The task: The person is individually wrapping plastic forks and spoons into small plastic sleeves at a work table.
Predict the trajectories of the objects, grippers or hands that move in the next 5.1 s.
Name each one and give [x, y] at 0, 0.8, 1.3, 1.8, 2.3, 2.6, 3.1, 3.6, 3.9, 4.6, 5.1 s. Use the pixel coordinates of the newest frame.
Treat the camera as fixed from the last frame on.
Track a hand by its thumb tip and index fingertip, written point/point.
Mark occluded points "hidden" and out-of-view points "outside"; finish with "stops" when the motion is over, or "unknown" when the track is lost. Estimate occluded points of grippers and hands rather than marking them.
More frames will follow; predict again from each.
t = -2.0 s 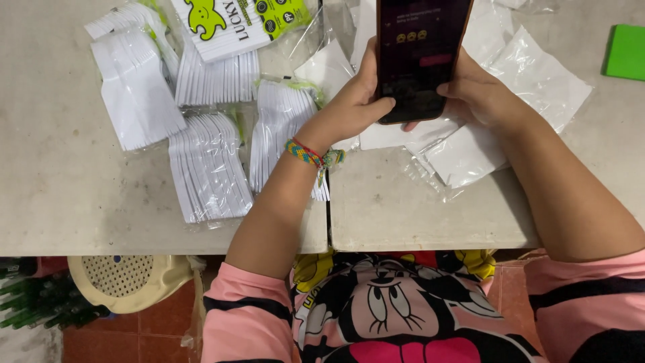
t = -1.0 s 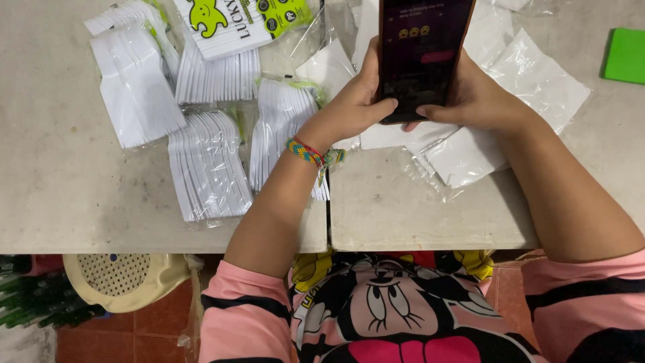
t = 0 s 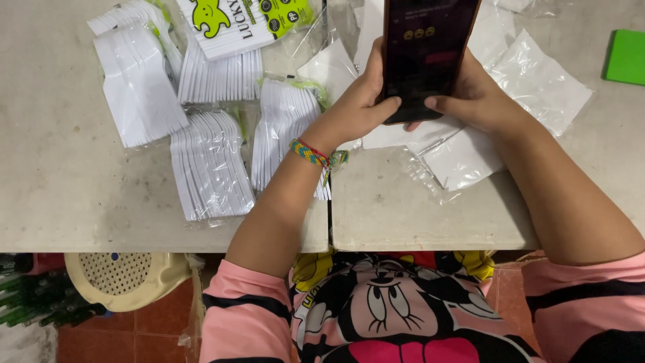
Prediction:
right hand: [426, 101]/[421, 42] [437, 105]/[420, 41] [434, 105]/[424, 36] [434, 94]/[417, 43] [418, 113]/[417, 43] [421, 109]/[420, 42] [432, 100]/[420, 40] [428, 98]/[421, 39] [425, 107]/[420, 40] [418, 114]/[417, 40] [430, 105]/[422, 50]

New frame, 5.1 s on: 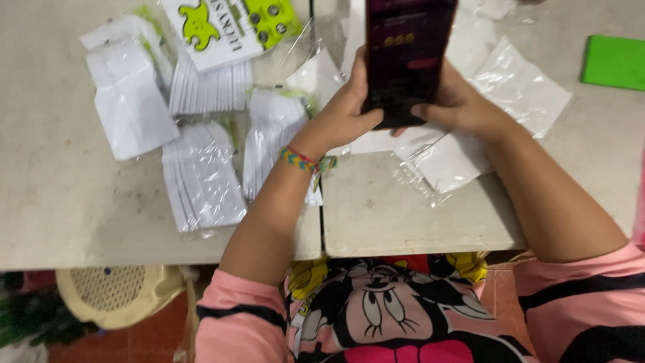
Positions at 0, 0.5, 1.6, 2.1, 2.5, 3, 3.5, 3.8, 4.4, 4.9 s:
left hand: [381, 107]/[375, 39] [382, 111]/[377, 60] [395, 110]/[366, 36] [396, 108]/[381, 38] [383, 103]/[378, 38] [379, 104]/[381, 42] [399, 96]/[380, 39] [394, 107]/[380, 40] [386, 109]/[379, 43] [382, 106]/[376, 41]
right hand: [415, 112]/[404, 59] [431, 113]/[422, 43] [419, 113]/[405, 54] [412, 101]/[402, 54] [421, 109]/[401, 51] [418, 103]/[401, 56] [411, 101]/[402, 57] [409, 93]/[406, 58] [416, 92]/[401, 62] [403, 102]/[403, 56]

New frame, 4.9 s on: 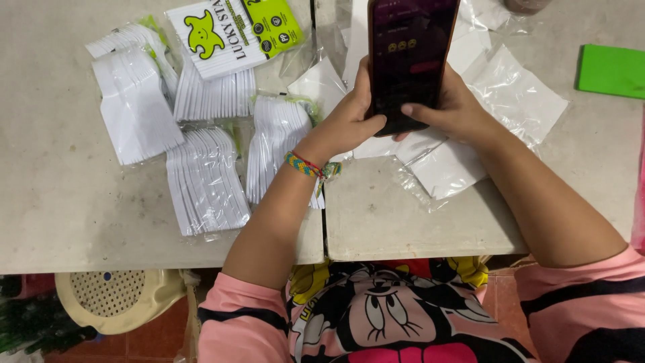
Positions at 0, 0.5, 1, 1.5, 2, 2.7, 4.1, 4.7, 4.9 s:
left hand: [383, 113]/[378, 51] [390, 109]/[381, 50] [390, 109]/[378, 50] [384, 113]/[383, 55] [393, 111]/[378, 49] [398, 103]/[381, 49] [390, 119]/[380, 50] stops
right hand: [404, 109]/[403, 65] [418, 112]/[401, 68] [408, 127]/[402, 60] [406, 114]/[404, 63] [417, 109]/[405, 61] [426, 99]/[403, 61] [411, 137]/[406, 56] [434, 92]/[396, 61] [424, 90]/[398, 65]

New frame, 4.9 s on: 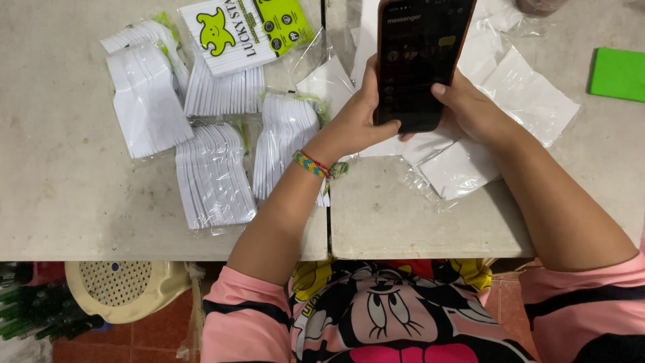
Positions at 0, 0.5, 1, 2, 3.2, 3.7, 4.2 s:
black smartphone: [420, 61] [421, 60] [423, 60] [418, 69] [409, 68] [413, 69] [414, 72]
left hand: [399, 118]/[392, 52] [397, 120]/[388, 49] [396, 122]/[393, 52] [393, 121]/[394, 53] [399, 79]/[386, 40] [381, 71]/[393, 43] [382, 72]/[401, 51]
right hand: [431, 90]/[406, 64] [457, 67]/[398, 66] [454, 67]/[400, 74] [453, 69]/[403, 68] [441, 73]/[397, 70] [446, 70]/[395, 66] [424, 100]/[400, 81]

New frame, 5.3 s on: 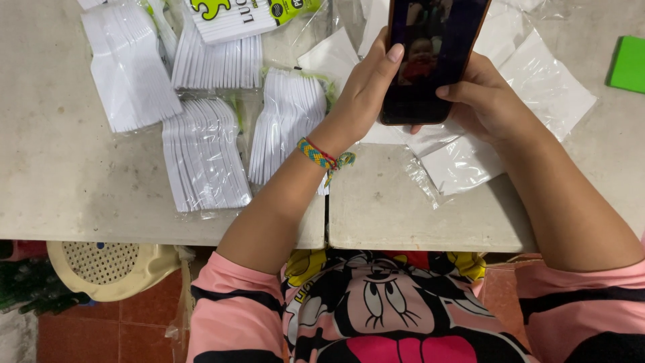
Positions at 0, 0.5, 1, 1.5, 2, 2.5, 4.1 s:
black smartphone: [431, 52] [434, 50] outside outside outside outside [622, 141]
left hand: [398, 46]/[418, 24] [403, 46]/[418, 13] [465, 183]/[491, 149] [460, 175]/[482, 149] [464, 171]/[476, 148] [461, 157]/[462, 156] [481, 138]/[482, 140]
right hand: [436, 94]/[413, 62] [441, 82]/[417, 60] outside outside outside outside outside

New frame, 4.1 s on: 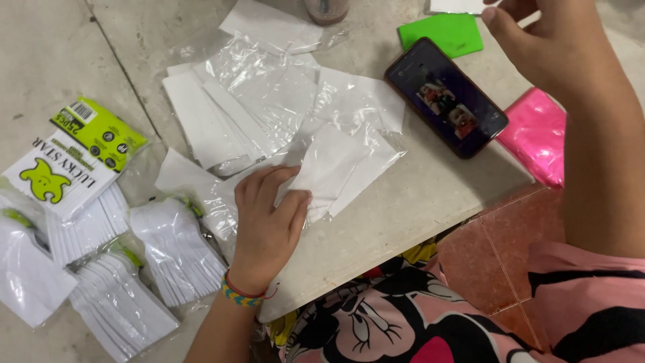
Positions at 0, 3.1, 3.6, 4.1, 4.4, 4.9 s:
white napkin in clear plastic sleeve: [462, 5] [380, 155] [340, 285] [320, 253] [294, 95] [284, 100]
left hand: [303, 196]/[304, 197] [247, 293]/[214, 274] [300, 318]/[308, 299] [279, 320]/[279, 283] [199, 314]/[181, 285] [178, 305]/[138, 283]
right hand: [490, 12]/[492, 9] [460, 94]/[455, 103] outside/[330, 325] [320, 183]/[343, 205] [381, 57]/[400, 68] [282, 141]/[290, 89]

